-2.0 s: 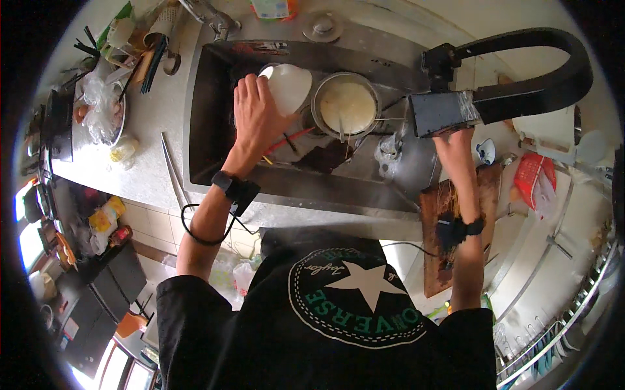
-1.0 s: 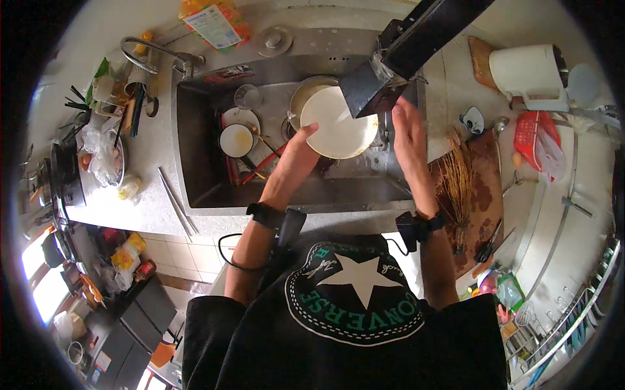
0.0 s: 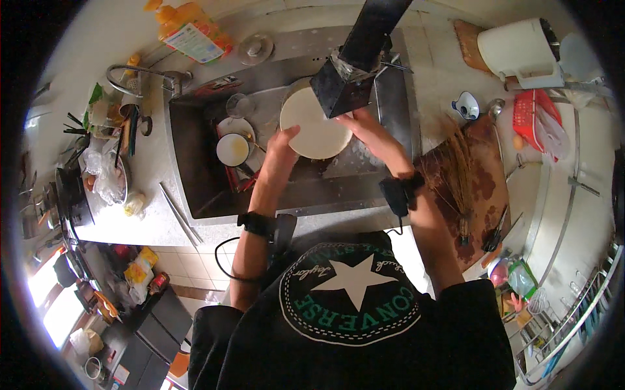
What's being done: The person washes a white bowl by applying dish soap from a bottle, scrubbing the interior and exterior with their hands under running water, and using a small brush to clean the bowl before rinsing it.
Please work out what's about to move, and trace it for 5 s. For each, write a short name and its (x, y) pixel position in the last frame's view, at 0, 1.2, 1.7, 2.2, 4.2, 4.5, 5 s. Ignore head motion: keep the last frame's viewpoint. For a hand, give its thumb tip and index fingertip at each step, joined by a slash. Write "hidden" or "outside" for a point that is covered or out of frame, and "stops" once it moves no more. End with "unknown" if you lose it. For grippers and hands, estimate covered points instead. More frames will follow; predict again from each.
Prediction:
large white bowl: (316, 124) (271, 112) (323, 113) (310, 103) (323, 122) (325, 124) (286, 126)
left hand: (299, 129)/(305, 122) (249, 120)/(271, 121) (306, 111)/(330, 124) (296, 100)/(319, 115) (311, 109)/(302, 109) (316, 135)/(311, 120) (288, 136)/(261, 109)
right hand: (334, 116)/(329, 114) (308, 97)/(295, 98) (383, 134)/(363, 132) (377, 136)/(362, 134) (405, 97)/(398, 87) (426, 70)/(409, 70) (399, 123)/(404, 110)

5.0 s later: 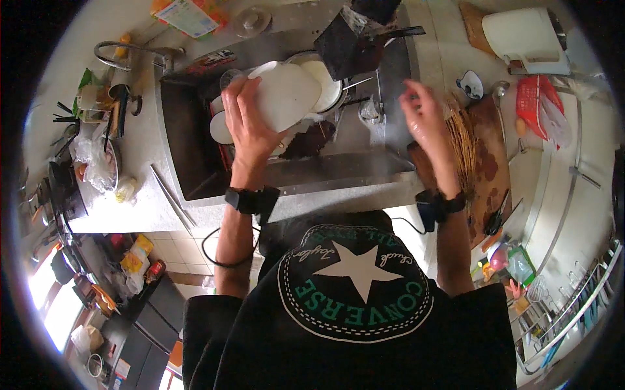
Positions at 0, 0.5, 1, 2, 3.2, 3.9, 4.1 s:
large white bowl: (283, 96) (288, 113) (248, 72) (293, 123) (298, 112) (308, 116) (304, 121)
straw pot brush: (462, 156) (462, 156) (462, 156) (462, 156) (326, 142) (318, 93) (326, 122)
left hand: (285, 107)/(256, 78) (273, 100)/(278, 90) (148, 39)/(147, 33) (256, 111)/(275, 100) (274, 95)/(280, 83) (282, 100)/(287, 89) (280, 102)/(283, 94)
right hand: (402, 97)/(407, 84) (318, 144)/(302, 87) (274, 69)/(267, 66) (459, 209)/(477, 202) (380, 150)/(387, 136) (355, 115)/(363, 98) (381, 142)/(388, 132)

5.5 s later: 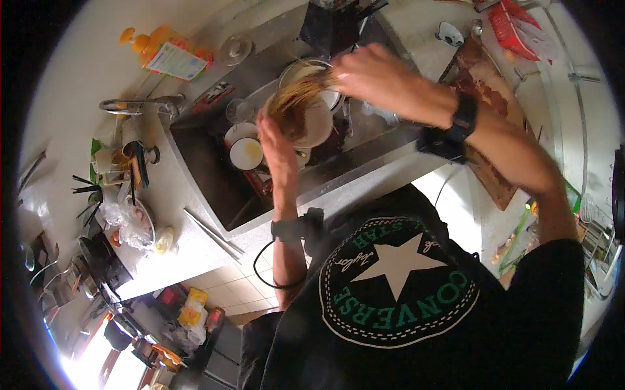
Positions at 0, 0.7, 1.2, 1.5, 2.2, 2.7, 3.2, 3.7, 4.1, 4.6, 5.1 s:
large white bowl: (301, 119) (280, 123) (325, 115) (320, 114) (322, 93) (313, 115) (312, 97) (298, 87) (300, 90) (304, 91) (310, 102)
straw pot brush: (303, 93) (439, 55) (487, 110) (473, 101) stops
left hand: (258, 119)/(264, 103) (234, 129)/(250, 112) (264, 112)/(286, 92) (267, 113)/(286, 99) (296, 91)/(289, 81) (290, 99)/(284, 98) (313, 104)/(310, 107) (328, 104)/(318, 93) (319, 107)/(313, 94) (315, 115)/(315, 103) (283, 92)/(271, 86)
right hand: (353, 94)/(353, 84) (499, 103)/(500, 86) (502, 154)/(512, 138) (410, 45)/(418, 15) (331, 93)/(329, 65) (304, 94)/(299, 87) (330, 95)/(327, 79) (319, 98)/(316, 92) (321, 103)/(320, 111) (322, 102)/(322, 109) (329, 103)/(333, 115)

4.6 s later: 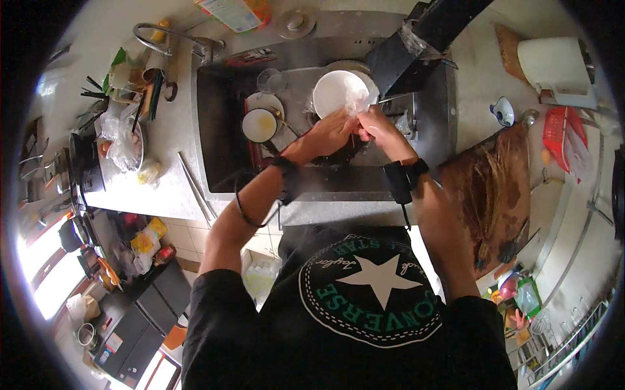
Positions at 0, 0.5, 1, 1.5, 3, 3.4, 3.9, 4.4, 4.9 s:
large white bowl: (343, 95) (343, 109) (344, 116) (351, 118) (364, 107) (367, 111) (371, 112) (352, 107) (355, 100)
left hand: (342, 123)/(347, 111) (323, 88)/(315, 76) (335, 97)/(336, 86) (336, 116)/(333, 111) (345, 108)/(350, 104) (347, 106)/(351, 99) (348, 108)/(351, 100) (335, 116)/(337, 91) (350, 100)/(356, 75)
right hand: (354, 113)/(351, 119) (360, 118)/(358, 131) (358, 100)/(359, 96) (372, 113)/(366, 96) (454, 68)/(456, 64) (457, 64)/(457, 60) (459, 61)/(460, 56) (363, 105)/(368, 87) (374, 94)/(375, 92)

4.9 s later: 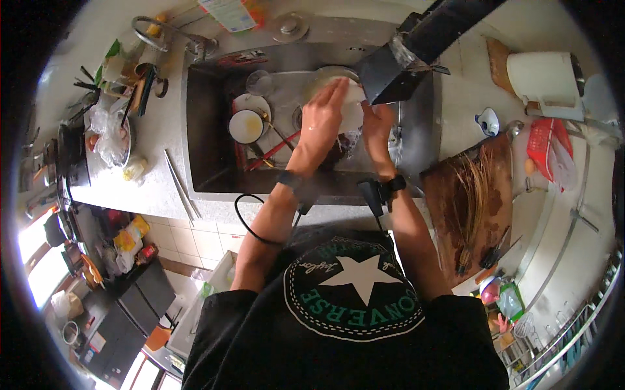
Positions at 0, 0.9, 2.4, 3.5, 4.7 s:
large white bowl: (344, 105) (345, 114) (326, 100) (353, 114) (254, 19)
left hand: (339, 106)/(347, 82) (331, 123)/(331, 103) (317, 105)/(318, 87) (354, 131)/(339, 97) (178, 11)/outside
right hand: (363, 101)/(363, 98) (365, 115)/(360, 111) (349, 106)/(346, 106) (373, 112)/(366, 96) (304, 40)/outside

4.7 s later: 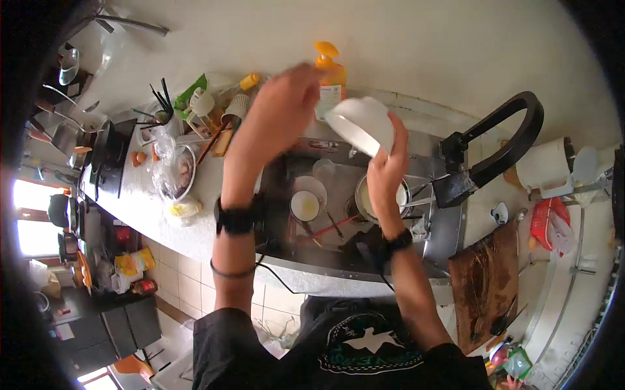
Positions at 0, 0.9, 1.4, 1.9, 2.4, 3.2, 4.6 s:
large white bowl: (362, 126) (364, 78) (366, 77) (374, 82) (359, 165) (383, 230) (370, 202)
right hand: (394, 153)/(398, 121) (374, 90)/(388, 69) (377, 94)/(390, 68) (388, 99)/(400, 77) (373, 170)/(384, 151) (396, 227)/(401, 212) (370, 221)/(367, 215)

